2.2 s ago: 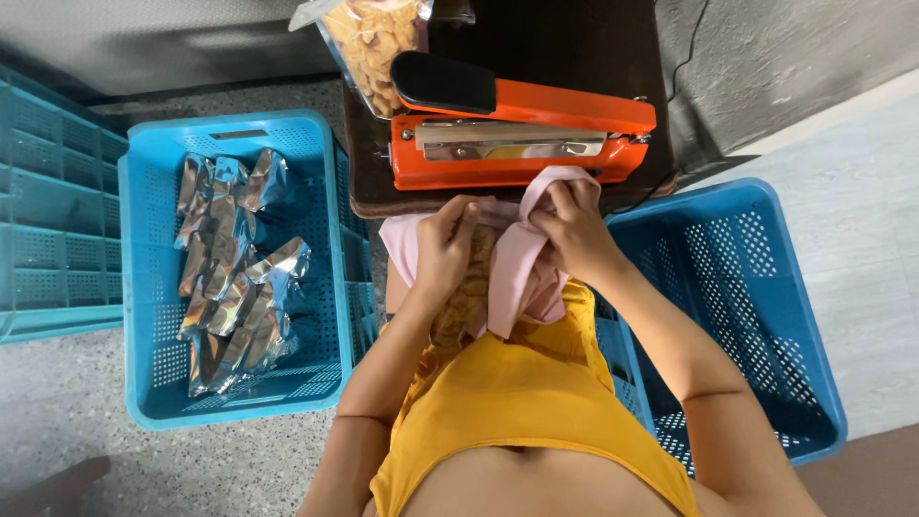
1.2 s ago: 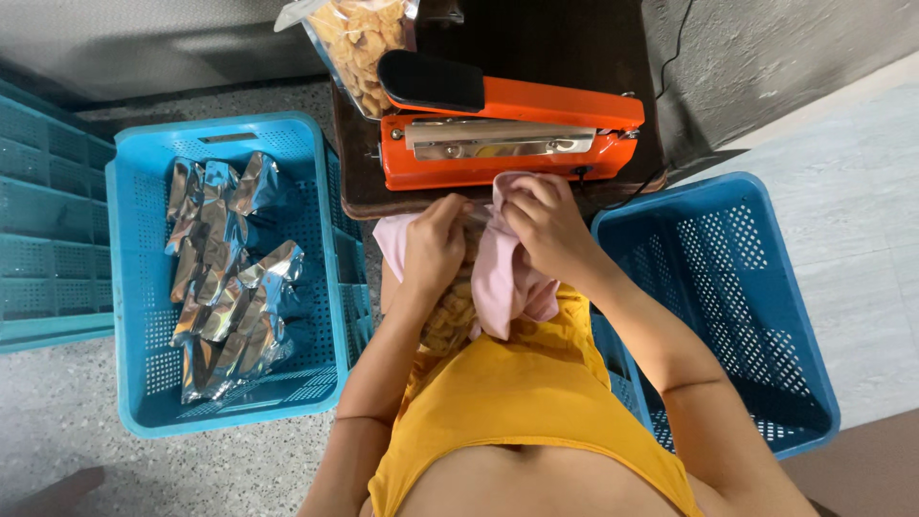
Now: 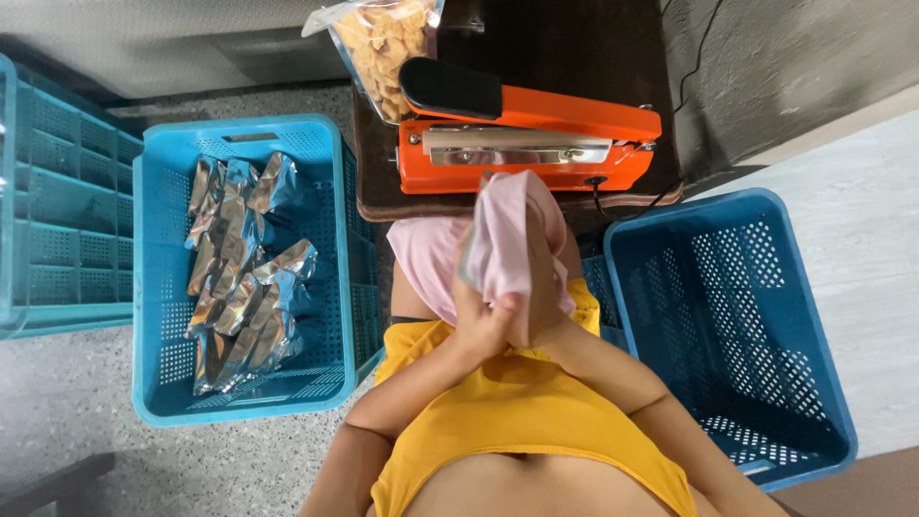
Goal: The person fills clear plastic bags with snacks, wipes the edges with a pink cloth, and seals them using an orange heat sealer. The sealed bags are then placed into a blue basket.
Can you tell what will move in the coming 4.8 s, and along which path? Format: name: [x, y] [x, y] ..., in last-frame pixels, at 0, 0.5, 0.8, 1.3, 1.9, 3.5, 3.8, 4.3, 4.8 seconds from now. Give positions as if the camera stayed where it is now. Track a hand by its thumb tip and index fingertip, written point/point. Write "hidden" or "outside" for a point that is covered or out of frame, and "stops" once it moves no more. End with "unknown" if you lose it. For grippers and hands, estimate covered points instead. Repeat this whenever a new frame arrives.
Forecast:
pink cloth: [503, 244] [546, 273] [532, 259] [541, 287] [479, 248] [496, 247] [496, 247] [462, 262] [483, 260]
clear and foil snack bag: [481, 251] [501, 240] [499, 240] [456, 207] [443, 234] outside outside hidden hidden
clear and foil snack bag: [289, 263] [289, 263] [289, 263] [289, 263] [289, 263] hidden hidden [275, 247] [288, 242]
left hand: [507, 294]/[475, 234] [435, 296]/[456, 193] [541, 298]/[483, 228] [399, 200]/[376, 178] [443, 294]/[448, 240] outside outside [282, 249]/[241, 234] [272, 240]/[272, 236]
right hand: [490, 269]/[508, 210] [510, 281]/[508, 212] [570, 293]/[488, 225] [508, 274]/[542, 208] [450, 275]/[473, 220] outside outside [507, 286]/[526, 284] [581, 225]/[542, 206]

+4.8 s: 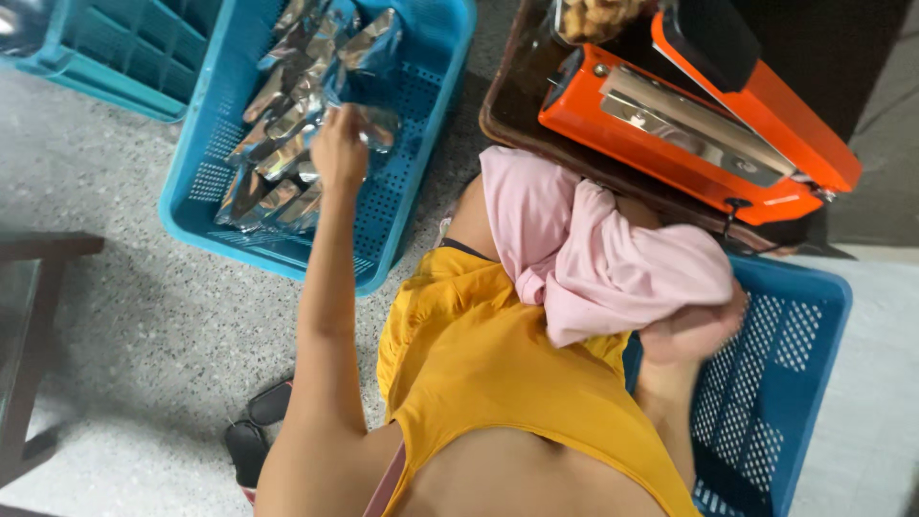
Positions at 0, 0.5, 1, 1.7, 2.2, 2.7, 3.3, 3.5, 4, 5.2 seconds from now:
pink cloth: [603, 258] [690, 314] [677, 267] [699, 269] [646, 242] [653, 248] [699, 262] [632, 257] [655, 263] [647, 269]
clear and foil snack bag: [366, 129] [577, 258] [603, 294] [583, 266] [570, 286] [579, 284] [588, 282] [572, 298] [579, 287] [642, 204]
left hand: [355, 122]/[356, 117] [525, 196]/[530, 201] [666, 180]/[690, 197] [617, 192]/[605, 188] [611, 200]/[620, 191] [610, 200]/[622, 201] [580, 219]/[602, 205] [593, 226]/[611, 200] [571, 223]/[591, 212] [652, 229]/[630, 158]
right hand: [731, 272]/[691, 230] [713, 312]/[706, 280] [682, 251]/[689, 239] [682, 243]/[699, 218] [633, 223]/[632, 200] [634, 247]/[645, 221] [665, 242]/[674, 210] [632, 224]/[636, 200] [664, 250]/[669, 223] [630, 255]/[651, 217]

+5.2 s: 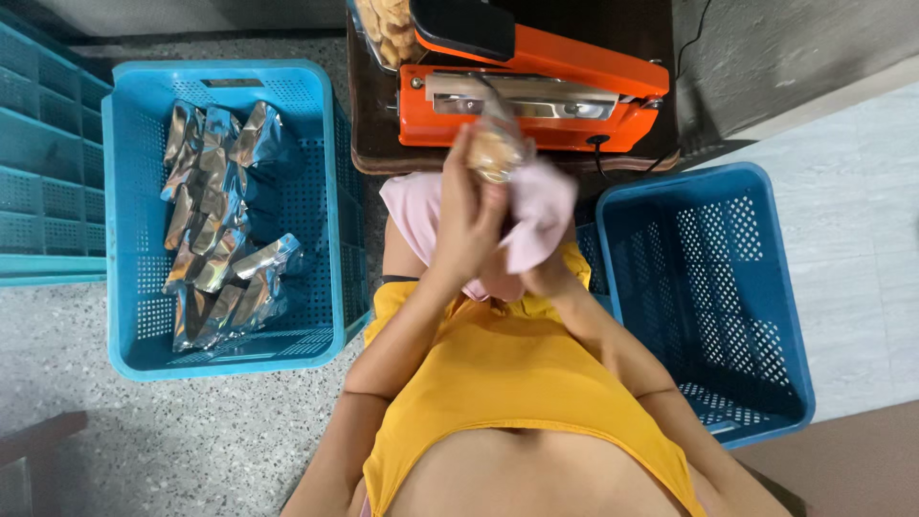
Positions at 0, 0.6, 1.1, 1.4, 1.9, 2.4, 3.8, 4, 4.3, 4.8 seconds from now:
pink cloth: [524, 218] [504, 185] [519, 233] [501, 240] [448, 220] [541, 207] [506, 222] stops
clear and foil snack bag: [492, 165] [460, 167] [439, 163] [446, 175] [528, 187] [458, 203] outside outside outside outside
left hand: [501, 181]/[463, 131] [486, 214]/[458, 174] [389, 159]/[429, 155] [402, 181]/[429, 141] [532, 247]/[446, 171] [486, 226]/[494, 191] outside outside outside [236, 41]/[220, 12]
right hand: [513, 213]/[520, 175] [486, 202]/[516, 153] [506, 228]/[522, 189] [467, 307]/[467, 271] [473, 258]/[456, 236] [501, 230]/[542, 177] outside outside outside [624, 29]/[632, 29]

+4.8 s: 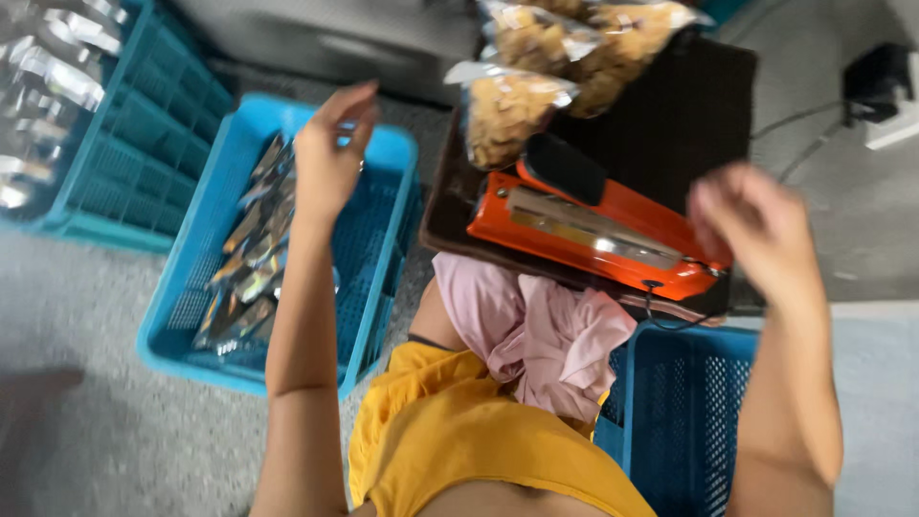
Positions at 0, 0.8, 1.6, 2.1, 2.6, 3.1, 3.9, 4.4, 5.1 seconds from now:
pink cloth: [534, 327] [534, 327] [550, 332] [563, 344] [593, 339] [549, 323] [550, 332] [554, 342] [543, 331]
clear and foil snack bag: hidden [271, 309] [401, 324] [511, 344] [502, 346] [483, 360] [487, 352] [493, 340] [498, 365]
left hand: [372, 128]/[369, 105] [326, 302]/[300, 298] [389, 288]/[392, 271] [530, 282]/[526, 279] [532, 293]/[525, 278] [518, 297]/[520, 273] [522, 285]/[530, 276] [518, 276]/[533, 275] [519, 306]/[525, 293]
right hand: [697, 208]/[704, 209] [332, 347]/[315, 331] [572, 356]/[582, 371] [594, 330]/[595, 342] [680, 343]/[672, 356] [540, 337]/[530, 319] [541, 301]/[540, 284] [549, 319]/[557, 303] [547, 307]/[550, 285]

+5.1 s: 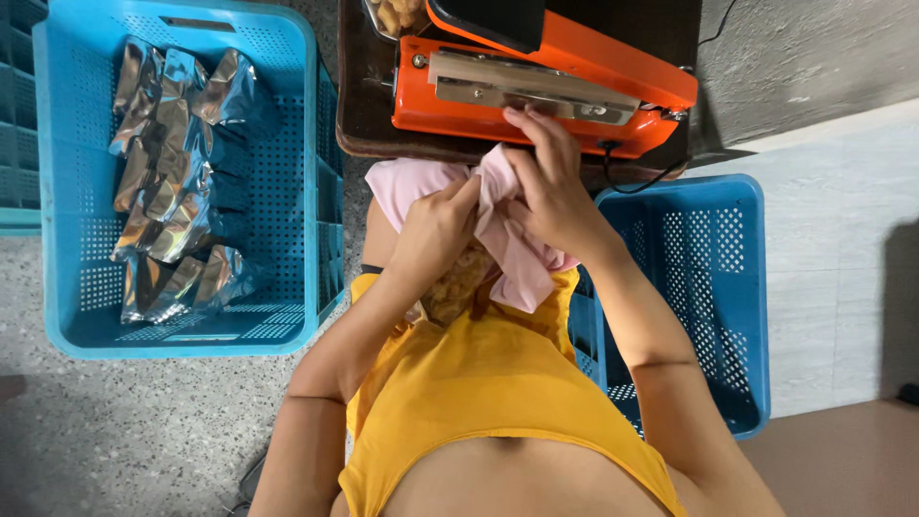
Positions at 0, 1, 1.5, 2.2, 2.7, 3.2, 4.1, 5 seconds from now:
pink cloth: [505, 230] [523, 255] [541, 193] [473, 208] [517, 223] [516, 213] [510, 259] [605, 264]
clear and foil snack bag: [459, 273] [452, 251] [492, 231] [430, 145] [411, 118] [384, 106] [480, 141] [753, 103]
left hand: [472, 205]/[475, 188] [438, 179]/[447, 161] [456, 137]/[429, 114] [371, 200]/[443, 162] [412, 206]/[432, 171] [374, 180]/[398, 148] [466, 194]/[477, 146] [746, 118]/outside
right hand: [503, 199]/[501, 172] [517, 192]/[530, 180] [542, 197]/[534, 167] [433, 249]/[435, 192] [457, 237]/[474, 179] [447, 238]/[507, 143] [504, 292]/[486, 213] [725, 166]/[782, 54]

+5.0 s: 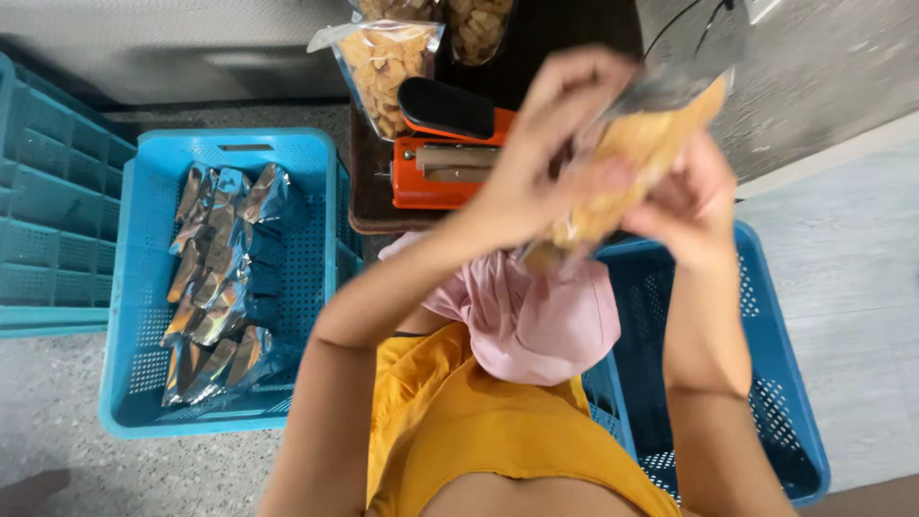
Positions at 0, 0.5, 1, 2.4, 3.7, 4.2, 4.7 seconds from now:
pink cloth: [524, 309] [524, 309] [524, 309] [524, 309] [506, 311] [573, 298] [568, 266]
clear and foil snack bag: [625, 165] [495, 40] [475, 45] hidden hidden hidden hidden
clear and foil snack bag: [251, 356] hidden hidden [276, 314] [438, 297] [451, 311] [455, 312]
right hand: [623, 212]/[645, 131] [531, 45]/[529, 24] [510, 39]/[513, 19] [428, 291]/[424, 291] [529, 346]/[534, 320] [719, 331]/[703, 305] [713, 302]/[679, 268]

